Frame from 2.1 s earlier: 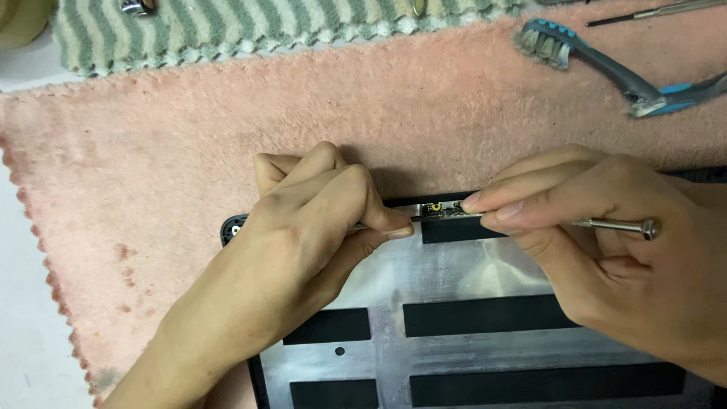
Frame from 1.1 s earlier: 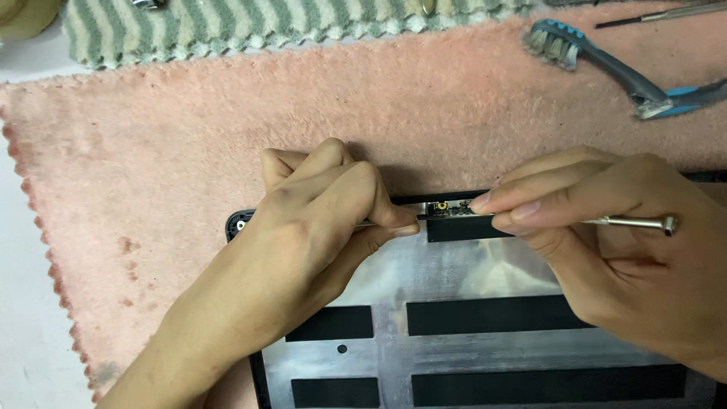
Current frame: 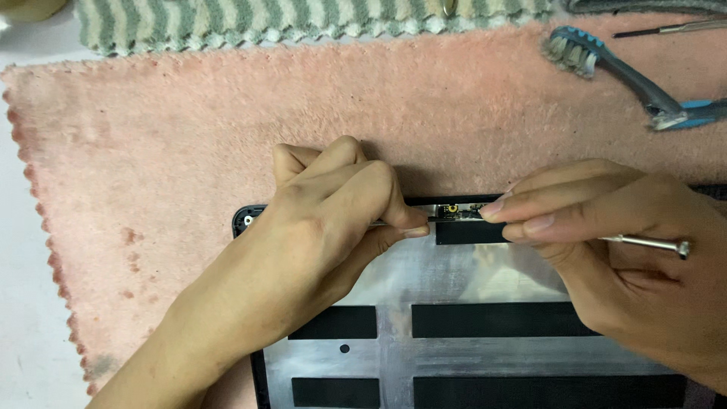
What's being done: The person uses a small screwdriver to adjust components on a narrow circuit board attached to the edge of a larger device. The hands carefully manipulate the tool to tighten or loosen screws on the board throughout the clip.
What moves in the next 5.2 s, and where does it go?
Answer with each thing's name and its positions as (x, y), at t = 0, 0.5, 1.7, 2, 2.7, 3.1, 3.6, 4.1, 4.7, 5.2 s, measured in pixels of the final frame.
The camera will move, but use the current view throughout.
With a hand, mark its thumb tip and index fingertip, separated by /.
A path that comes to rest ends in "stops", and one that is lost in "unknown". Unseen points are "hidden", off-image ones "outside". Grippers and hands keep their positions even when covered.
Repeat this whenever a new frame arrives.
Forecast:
silver precision screwdriver: (585, 234) (579, 240) (580, 236) (585, 233) (605, 216) (589, 223) (598, 225) stops
thin screwdriver with dark shaft: (378, 224) (380, 221) (388, 230) stops
right hand: (519, 224)/(530, 228) (525, 222)/(529, 225) (523, 229)/(539, 232) (536, 232)/(548, 227) (543, 204)/(554, 208) (538, 209)/(542, 220) (542, 214)/(547, 223) (539, 213)/(547, 221) (535, 226)/(544, 220) (537, 219)/(545, 209)

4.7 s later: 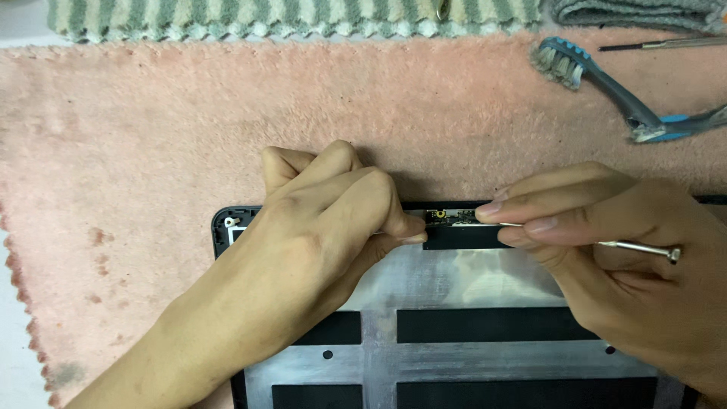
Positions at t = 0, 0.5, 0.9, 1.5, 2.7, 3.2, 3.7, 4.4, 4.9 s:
silver precision screwdriver: (577, 239) (579, 235) (576, 233) (585, 230) (611, 219) (588, 235) (590, 230) (594, 224) (585, 230)
left hand: (414, 216)/(379, 247) (415, 215)/(375, 248) (416, 218)/(378, 248) (415, 220)/(380, 246) (422, 223)/(402, 233) (417, 213)/(391, 232) (416, 206)/(383, 232) (425, 217)/(399, 237) (423, 216)/(402, 237)
right hand: (521, 232)/(531, 227) (523, 225)/(532, 216) (513, 223)/(528, 217) (521, 219)/(530, 221) (537, 203)/(520, 225) (516, 217)/(533, 223) unknown

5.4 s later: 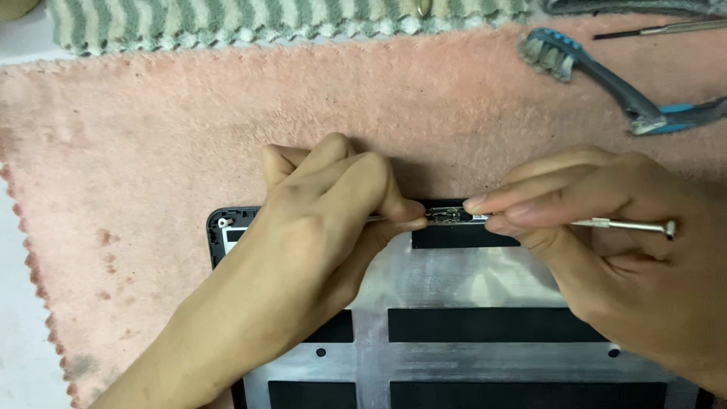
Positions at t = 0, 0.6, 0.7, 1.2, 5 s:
silver precision screwdriver: (568, 222) (594, 241) (592, 246) (581, 243) (583, 247)
thin screwdriver with dark shaft: (375, 218) (362, 223) (362, 223) (360, 224) hidden
left hand: (412, 215)/(393, 231) (395, 209)/(362, 236) (397, 209)/(363, 237) (395, 212)/(366, 239) (411, 219)/(392, 252)
right hand: (509, 210)/(509, 219) (526, 230)/(503, 219) (538, 244)/(514, 229) (506, 217)/(514, 233) (508, 234)/(527, 233)

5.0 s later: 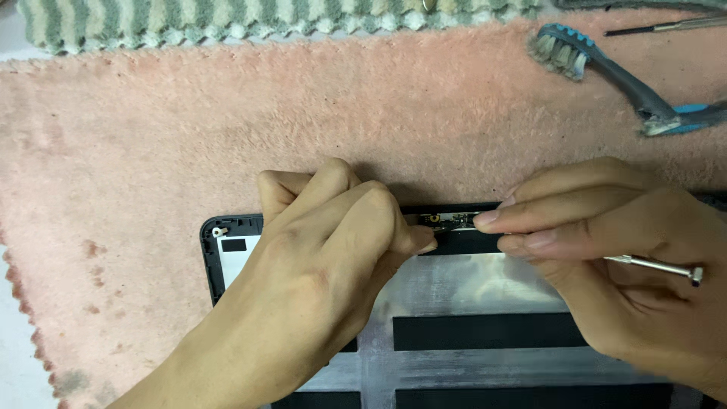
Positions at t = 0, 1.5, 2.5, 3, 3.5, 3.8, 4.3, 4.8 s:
silver precision screwdriver: (591, 253) (597, 243) (568, 249) (583, 238) (580, 233) (591, 232) (571, 237) (569, 234)
left hand: (412, 227)/(392, 262) (415, 240)/(391, 262) stops
right hand: (512, 238)/(532, 239) (520, 226)/(526, 240) (530, 224)/(505, 239) (521, 216)/(516, 233) (524, 214)/(521, 238) (521, 210)/(528, 233) (523, 211)/(516, 232) (520, 215)/(520, 232)

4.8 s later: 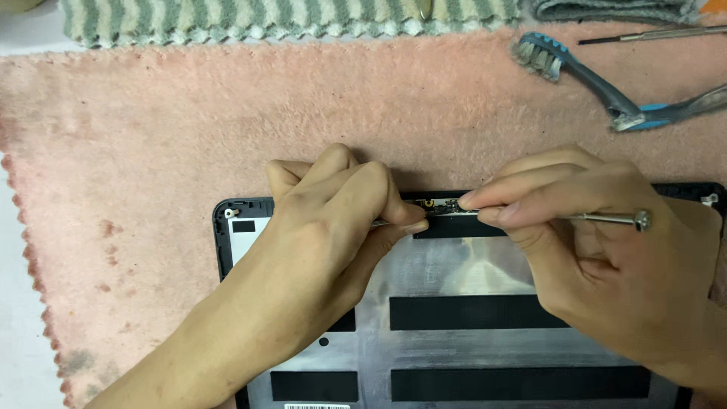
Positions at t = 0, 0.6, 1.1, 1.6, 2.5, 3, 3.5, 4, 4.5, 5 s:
silver precision screwdriver: (545, 216) (551, 210) (715, 168) (612, 239) (583, 245) (579, 242) (577, 243) (595, 235) stops
thin screwdriver with dark shaft: (378, 223) (378, 224) (377, 220) (393, 217) (390, 233) (388, 233) (387, 238) (404, 240) (420, 242) (435, 244)
left hand: (411, 223)/(392, 233) (415, 226)/(397, 234) (424, 223)/(406, 225) (442, 239)/(419, 224) (466, 245)/(433, 225) (453, 219)/(442, 209) (457, 217)/(452, 201) (495, 220)/(507, 195) (465, 212)/(493, 212) (469, 205)/(484, 211)
right hand: (504, 202)/(503, 214) (494, 202)/(506, 208) (667, 158)/(654, 173) (547, 219)/(532, 207) (540, 214)/(522, 203) (540, 214)/(518, 202) (532, 221)/(511, 206) (542, 218)/(532, 207) (540, 216)/(531, 211) (536, 217)/(527, 214)

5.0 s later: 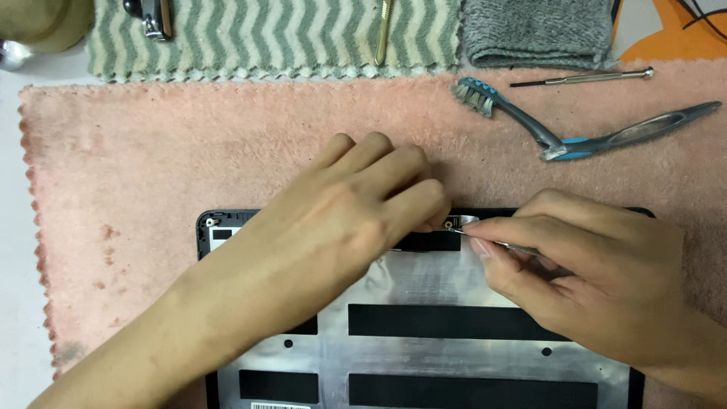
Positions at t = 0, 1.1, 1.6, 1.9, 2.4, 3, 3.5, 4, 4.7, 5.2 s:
silver precision screwdriver: (526, 250) (522, 247) (519, 247) (518, 248) (502, 248) (502, 251) (503, 251) (506, 246) (511, 238) (515, 235)
thin screwdriver with dark shaft: (381, 248) hidden hidden (366, 234) (363, 236) (365, 240) stops
left hand: (410, 215)/(423, 220) (410, 242)/(433, 215) (409, 235)/(411, 207) (411, 233)/(411, 207) (409, 236)/(399, 212) (407, 240)/(391, 217) (407, 241)/(393, 215) (409, 241)/(394, 214) (414, 238)/(387, 218) (423, 223)/(407, 213)
right hand: (478, 229)/(468, 225) (487, 243)/(471, 220) (483, 242)/(468, 222) (486, 243)/(469, 222) (469, 238)/(454, 227) (477, 231)/(458, 228) (478, 240)/(470, 230) (482, 235)/(459, 226) (480, 227)/(460, 208) (474, 215)/(457, 209)

